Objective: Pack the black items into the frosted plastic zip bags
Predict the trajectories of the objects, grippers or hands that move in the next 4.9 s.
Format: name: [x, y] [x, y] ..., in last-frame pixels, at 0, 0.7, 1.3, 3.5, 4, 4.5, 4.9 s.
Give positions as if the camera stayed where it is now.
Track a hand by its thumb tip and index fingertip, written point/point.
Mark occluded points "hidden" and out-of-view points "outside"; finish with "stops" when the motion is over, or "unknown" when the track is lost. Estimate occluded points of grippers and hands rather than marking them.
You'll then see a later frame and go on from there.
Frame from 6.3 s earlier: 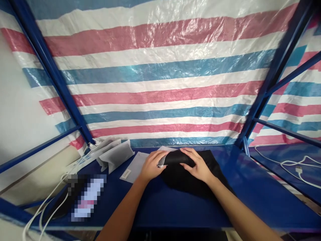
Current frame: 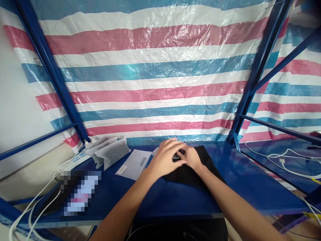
black fabric item: [177, 156] [171, 152] [169, 152] hidden hidden hidden hidden
frosted plastic zip bag: [171, 151] [169, 150] [167, 150] [95, 141] stops
black fabric item: [193, 170] [193, 170] [193, 170] [193, 170] [193, 170] [193, 170] [182, 169]
left hand: [187, 163]/[189, 146] [161, 154]/[167, 150] [159, 153]/[162, 151] unknown
right hand: [176, 151]/[174, 147] [178, 151]/[174, 151] [178, 149]/[175, 148] [175, 153]/[174, 154] [175, 154]/[173, 155] [175, 154]/[173, 153] [194, 175]/[191, 169]

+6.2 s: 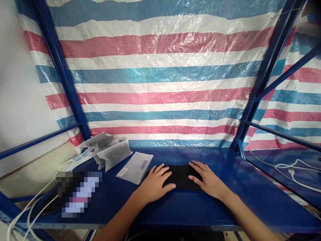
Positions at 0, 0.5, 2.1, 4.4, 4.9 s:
black fabric item: [180, 177] [178, 182] [172, 194] [163, 174] [164, 175]
black electronic device with cables: [60, 193] [60, 193] [60, 193] [54, 199] [57, 196]
left hand: [174, 185]/[173, 172] [173, 178]/[175, 169] [179, 218]/[178, 195] [39, 211]/[37, 216] [43, 229]/[41, 234]
right hand: [192, 176]/[189, 164] [177, 194]/[178, 173] [183, 211]/[174, 198] [173, 174]/[170, 172] [173, 173]/[170, 168]

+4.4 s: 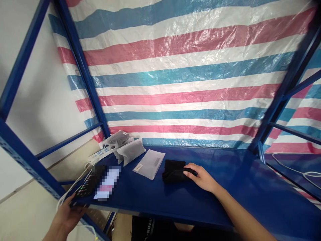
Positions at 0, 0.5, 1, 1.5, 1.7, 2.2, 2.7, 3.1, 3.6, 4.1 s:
black electronic device with cables: [89, 184] [91, 182] [93, 178] [94, 177] [93, 177] [90, 180] stops
left hand: [80, 192]/[79, 196] [84, 205]/[82, 209] [98, 174]/[90, 172] [102, 174]/[96, 169] [101, 173]/[92, 167] [138, 180]/[136, 166] [176, 183]/[177, 174] [171, 180]/[171, 171] [73, 199]/[76, 180] [77, 200]/[80, 190]

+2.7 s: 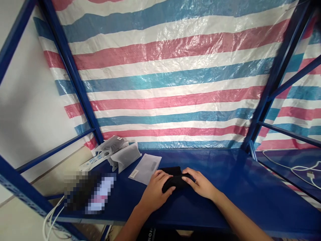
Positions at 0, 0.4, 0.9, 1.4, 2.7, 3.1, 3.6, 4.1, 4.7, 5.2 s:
black fabric item: [175, 179] [173, 181] [171, 182] [171, 182] [170, 182] [171, 183] [170, 183] [172, 185] [177, 191] [177, 194]
left hand: [174, 188]/[175, 179] [168, 186]/[168, 176] [62, 215]/[65, 194] [66, 216]/[70, 204] [76, 207]/[74, 193] [75, 207]/[76, 194] [73, 207]/[72, 193] [174, 199]/[174, 180] [171, 188]/[172, 187] [171, 185]/[172, 189]
right hand: [184, 178]/[182, 178] [184, 180]/[181, 179] [183, 179]/[180, 179] [183, 179]/[180, 179] [182, 179]/[180, 179] [182, 179]/[180, 179] [182, 180]/[180, 179] [181, 184]/[177, 182] [179, 182]/[179, 185] [179, 181]/[178, 184]

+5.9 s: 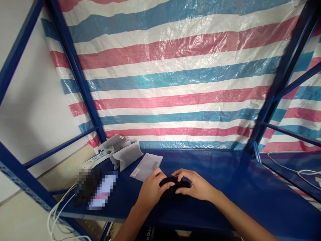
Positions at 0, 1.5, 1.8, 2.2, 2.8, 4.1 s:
black fabric item: [175, 187] [181, 159] [185, 156] [189, 149] [186, 152] [181, 159]
frosted plastic zip bag: [146, 167] [146, 167] [149, 163] [165, 156] [172, 158] [176, 156]
left hand: [173, 181]/[168, 185] [124, 168]/[122, 163] [157, 172]/[157, 169] [161, 158]/[163, 157] [171, 162]/[176, 152] [180, 166]/[182, 151]
right hand: [177, 192]/[178, 183] [183, 158]/[182, 158] [187, 155]/[190, 159] [192, 149]/[194, 153] [186, 156]/[188, 148] [179, 160]/[174, 156]

